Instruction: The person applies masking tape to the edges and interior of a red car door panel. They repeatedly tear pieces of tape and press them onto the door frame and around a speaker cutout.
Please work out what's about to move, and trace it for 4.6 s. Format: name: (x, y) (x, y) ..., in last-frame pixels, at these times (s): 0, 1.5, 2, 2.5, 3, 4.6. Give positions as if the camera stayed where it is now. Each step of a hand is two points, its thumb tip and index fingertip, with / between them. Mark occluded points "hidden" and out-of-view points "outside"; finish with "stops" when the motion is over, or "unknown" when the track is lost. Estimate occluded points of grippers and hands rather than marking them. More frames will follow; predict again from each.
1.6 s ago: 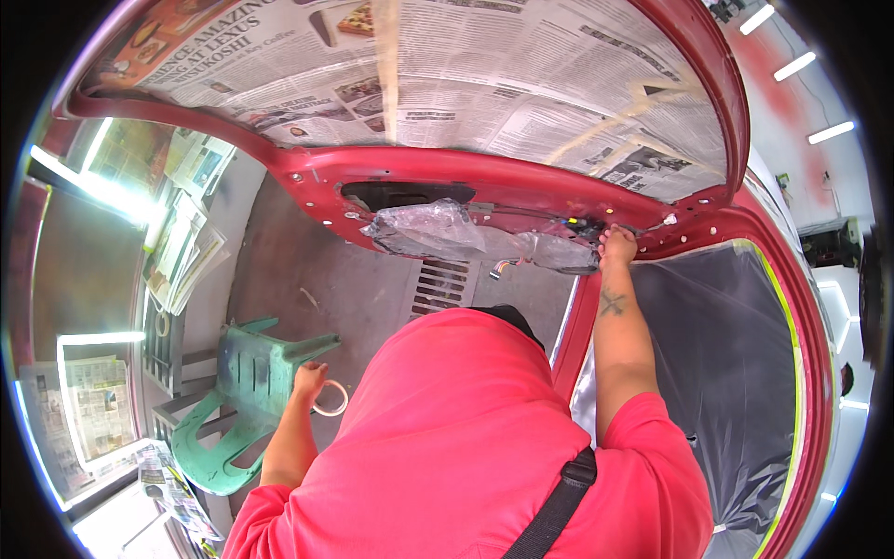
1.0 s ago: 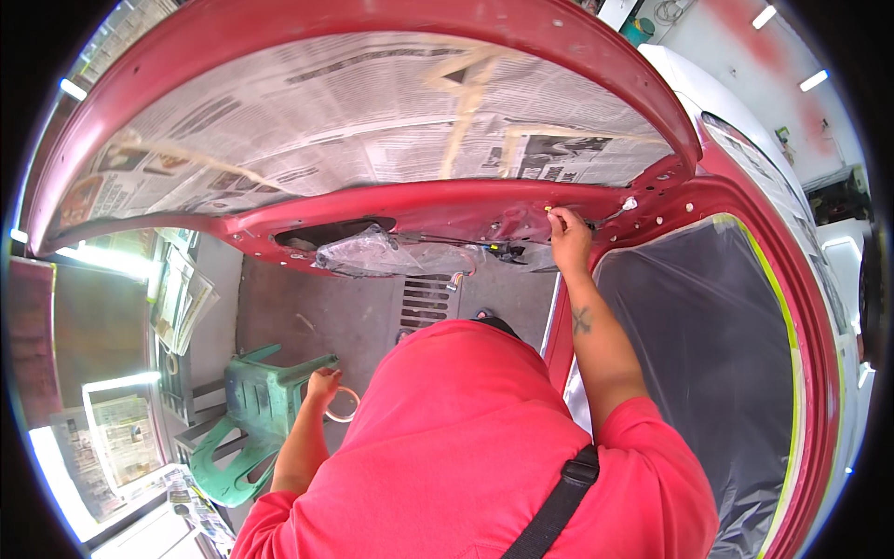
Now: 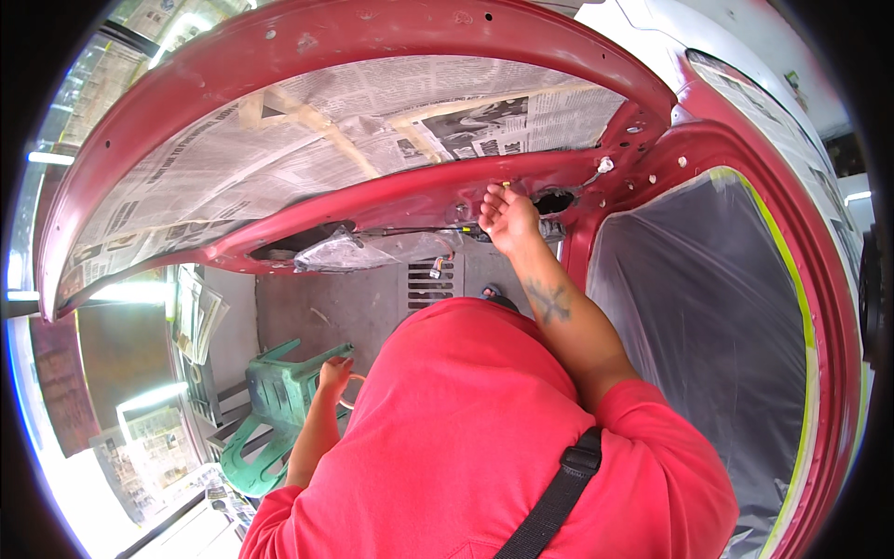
masking tape roll: (352, 390) (400, 272) (362, 286) (327, 299) (295, 311) hidden
black door handle with cables: (476, 232) (487, 248) (461, 228) (426, 221) (455, 283) (292, 247)
clear plastic door liner: (387, 249) (358, 252) (383, 256) (375, 256) (358, 280) (360, 294)
left hand: (350, 358)/(348, 362) (428, 242)/(413, 236) (404, 286)/(395, 279) (318, 268)/(327, 260) (325, 327)/(327, 321) (319, 335)/(332, 331)
right hand: (504, 187)/(494, 190) (510, 244)/(509, 254) (456, 230)/(439, 242) (456, 224)/(433, 245) (453, 257)/(446, 260) (337, 235)/(331, 242)

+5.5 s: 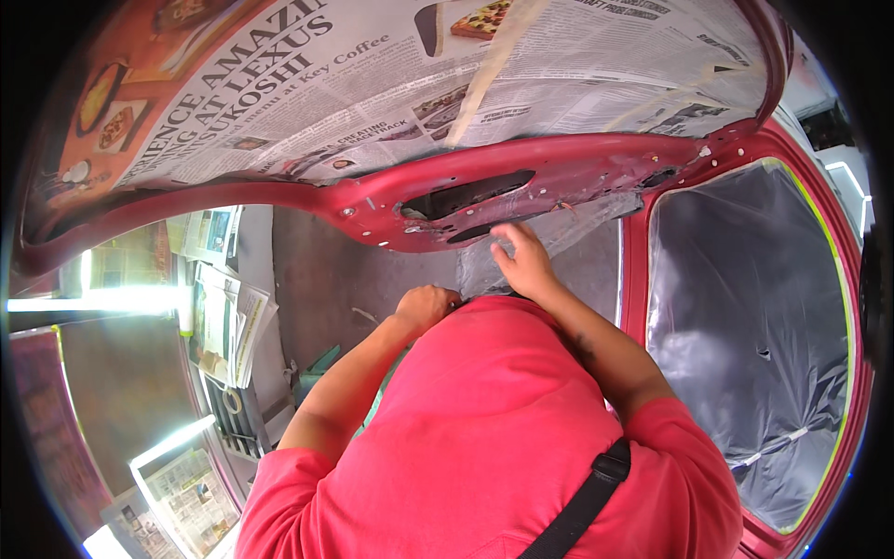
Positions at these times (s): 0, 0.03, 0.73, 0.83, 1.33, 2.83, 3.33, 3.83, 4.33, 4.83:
masking tape roll: hidden hidden hidden hidden hidden (437, 267) (466, 227) (486, 245) (505, 263) (531, 241)
clear plastic door liner: (545, 238) (545, 238) (514, 219) (508, 218) (514, 212) (512, 214) (537, 206) (531, 205) (529, 218) (529, 218)
left hand: (453, 309)/(458, 304) (451, 305)/(456, 300) (423, 203)/(423, 201) (420, 203)/(422, 201) (416, 234)/(405, 226) (427, 232)/(421, 228) (447, 228)/(436, 207) (455, 246)/(439, 211) (525, 224)/(506, 221) (523, 216)/(512, 218)
right hand: (498, 242)/(502, 222) (494, 254)/(496, 235) (570, 220)/(553, 226) (554, 205)/(529, 218) (499, 186)/(492, 193) (466, 244)/(451, 202) (485, 228)/(469, 198) (545, 250)/(545, 221) (605, 233)/(599, 234) (592, 224)/(594, 229)

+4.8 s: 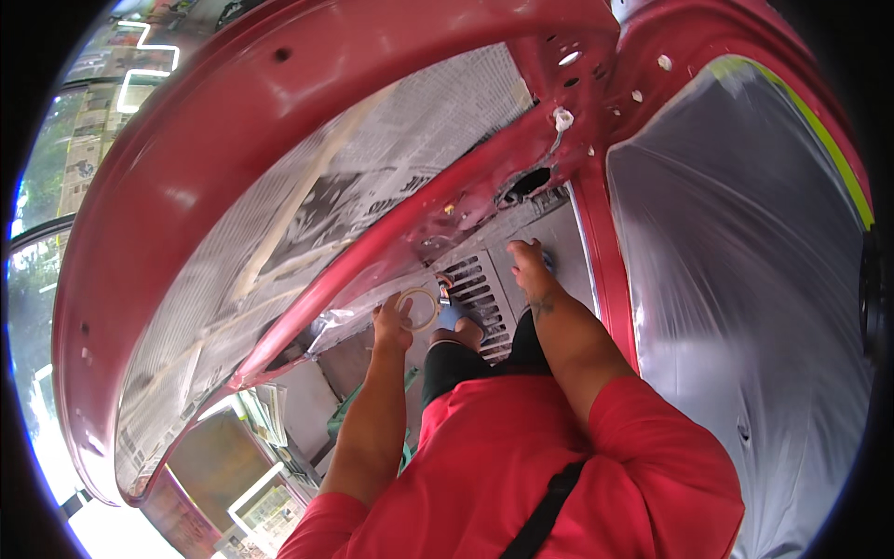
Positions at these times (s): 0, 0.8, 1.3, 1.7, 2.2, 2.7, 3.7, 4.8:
masking tape roll: (416, 309) (439, 341) (462, 324) (453, 283) (439, 299) (407, 345) hidden (533, 426)
left hand: (395, 292)/(391, 292) (434, 310)/(435, 314) (480, 289)/(475, 281) (463, 252)/(450, 226) (454, 272)/(445, 245) (408, 321)/(398, 309) (360, 326)/(335, 304) (119, 477)/(115, 452)
right hand: (505, 242)/(524, 235) (521, 227)/(526, 228) (545, 182)/(544, 184) (566, 140)/(563, 134) (514, 222)/(507, 196) (511, 212)/(516, 193) (578, 337)/(589, 324) (522, 426)/(534, 406)

